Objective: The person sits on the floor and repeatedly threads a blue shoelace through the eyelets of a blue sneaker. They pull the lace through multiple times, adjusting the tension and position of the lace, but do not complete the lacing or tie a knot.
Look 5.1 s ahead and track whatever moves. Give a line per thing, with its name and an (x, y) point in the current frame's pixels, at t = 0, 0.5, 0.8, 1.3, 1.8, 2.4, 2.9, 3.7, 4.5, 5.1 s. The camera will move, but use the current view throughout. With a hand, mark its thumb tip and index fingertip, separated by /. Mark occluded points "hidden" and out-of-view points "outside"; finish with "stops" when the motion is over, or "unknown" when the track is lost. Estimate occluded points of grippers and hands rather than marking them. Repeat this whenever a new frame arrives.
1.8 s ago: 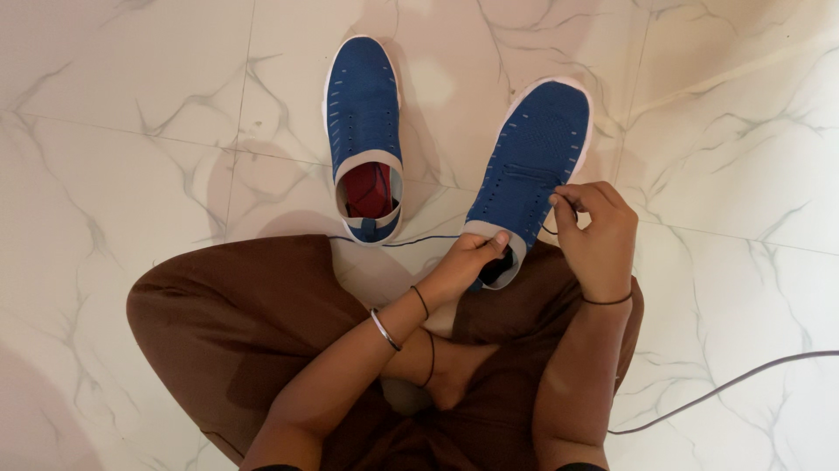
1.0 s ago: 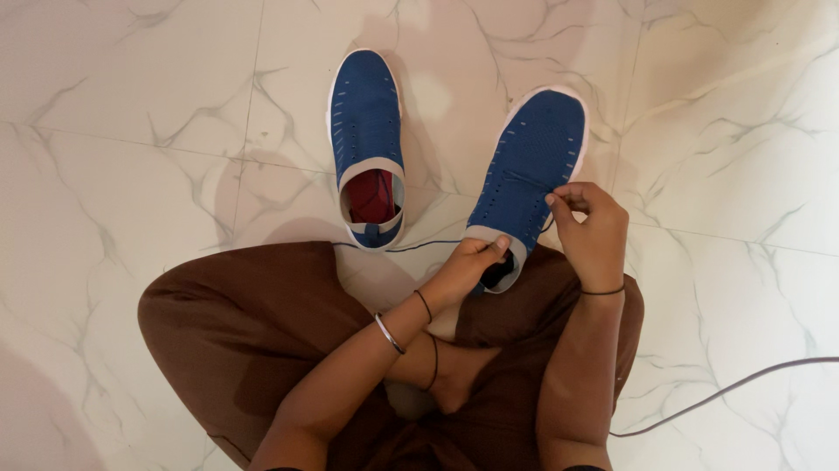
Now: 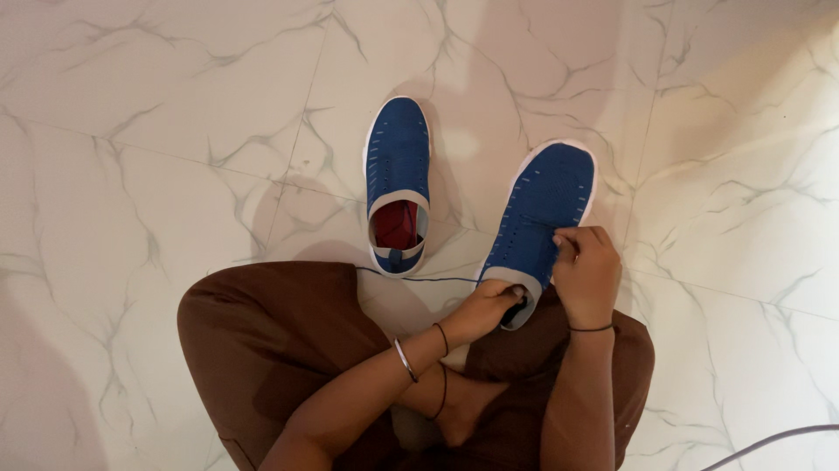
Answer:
right hand: (563, 237)/(561, 233) (558, 240)/(561, 238) (562, 237)/(562, 232) (561, 243)/(562, 234) (561, 240)/(564, 234) (544, 253)/(560, 236) (559, 240)/(563, 239) (560, 248)/(568, 236) (562, 238)/(565, 235) (550, 244)/(560, 236)

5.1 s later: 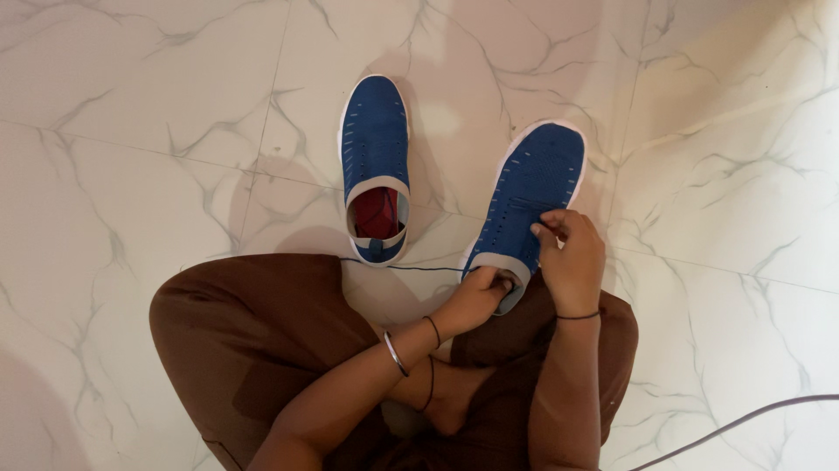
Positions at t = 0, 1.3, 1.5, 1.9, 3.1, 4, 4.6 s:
right hand: (537, 226)/(547, 218) (558, 226)/(564, 220) (555, 222)/(559, 218) (546, 223)/(553, 213) (554, 231)/(563, 217) (551, 222)/(556, 214) (543, 236)/(555, 207)

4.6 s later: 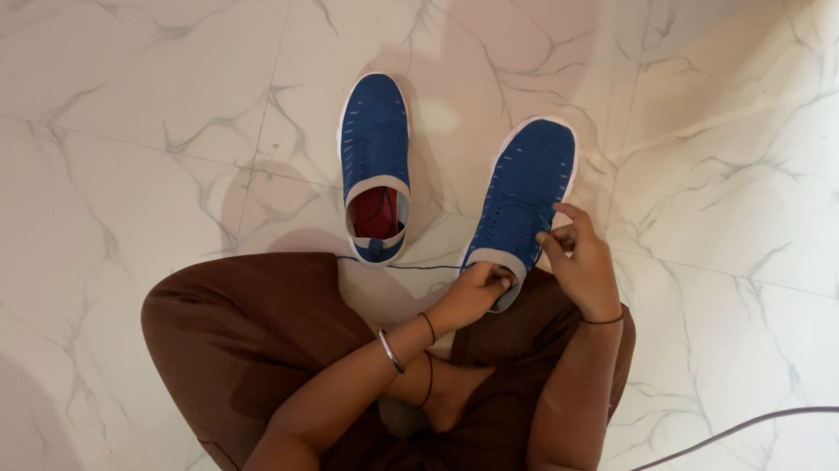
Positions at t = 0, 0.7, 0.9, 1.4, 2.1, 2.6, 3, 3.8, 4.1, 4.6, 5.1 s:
blue shoelace: (544, 220) (544, 217) (534, 214) (538, 215) (544, 212) (544, 215) (540, 216) (533, 182) stops
left hand: (508, 281)/(511, 273) (510, 283)/(512, 272) (510, 284)/(512, 272) (511, 288)/(514, 275) (512, 288)/(515, 275) (511, 289)/(516, 274) (508, 293)/(518, 278) (479, 237)/(471, 218) (476, 252)/(478, 242) stops
right hand: (542, 235)/(555, 207) (533, 234)/(550, 201) (534, 227)/(542, 211) (540, 221)/(543, 215) (553, 215)/(552, 208) (547, 221)/(550, 214) (545, 221)/(547, 219) (532, 238)/(530, 231) (489, 246)/(494, 227) (493, 226)/(490, 230) (493, 225)/(489, 227)

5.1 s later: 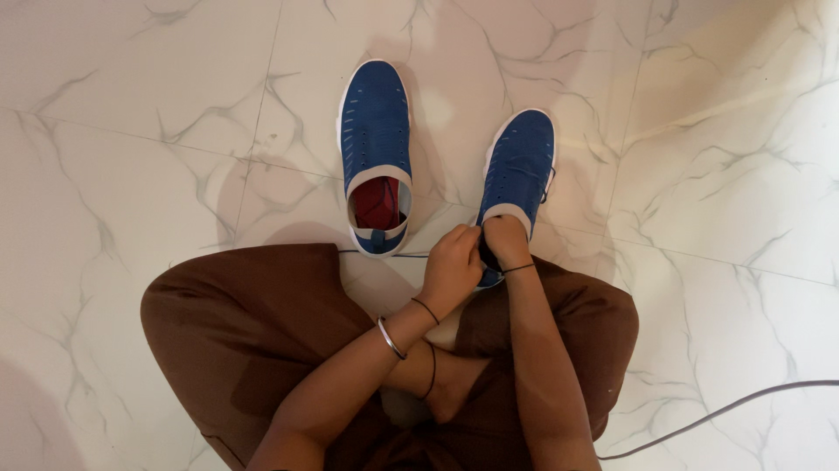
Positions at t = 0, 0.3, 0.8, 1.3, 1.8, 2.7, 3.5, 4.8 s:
blue shoelace: (534, 174) (533, 174) (531, 173) (479, 250) (470, 263) (431, 203) (454, 251) (450, 233)
left hand: (472, 247)/(479, 231) (472, 246)/(480, 228) (470, 245)/(478, 229) (471, 249)/(477, 229) (475, 231)/(474, 231) (319, 184)/(336, 206) (458, 241)/(458, 247) (437, 196)/(440, 184)
right hand: (492, 218)/(488, 220) (491, 218)/(488, 220) (487, 223)/(489, 227) (433, 337)/(456, 337) (449, 354)/(451, 364) (453, 280)/(448, 272) (463, 241)/(464, 234) (511, 228)/(536, 214)

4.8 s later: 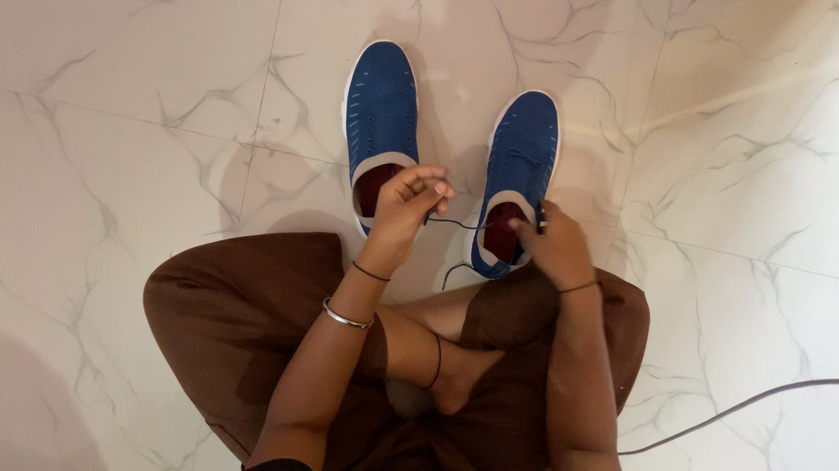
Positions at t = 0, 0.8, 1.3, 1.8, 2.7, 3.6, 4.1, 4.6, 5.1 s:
blue sneaker with white sole: (516, 181) (463, 150) (433, 141) (442, 150) (446, 157) (438, 154) (440, 156) (435, 153) (438, 149)
blue shoelace: (454, 224) (460, 147) (436, 154) (434, 171) (440, 174) (433, 180) (445, 185) (437, 185) (433, 161)
left hand: (440, 185)/(443, 172) (457, 230)/(452, 224) (436, 226)/(441, 219) (433, 207)/(435, 203) (426, 227)/(435, 209) (431, 209)/(434, 193) (435, 174)/(442, 157) (432, 176)/(439, 156) (440, 228)/(446, 216)
right hand: (518, 217)/(544, 202) (474, 216)/(477, 195) (453, 227)/(459, 205) (442, 242)/(445, 231) (438, 245)/(437, 229) (436, 243)/(435, 225) (433, 245)/(432, 222) (436, 245)/(433, 227) (446, 242)/(448, 221)

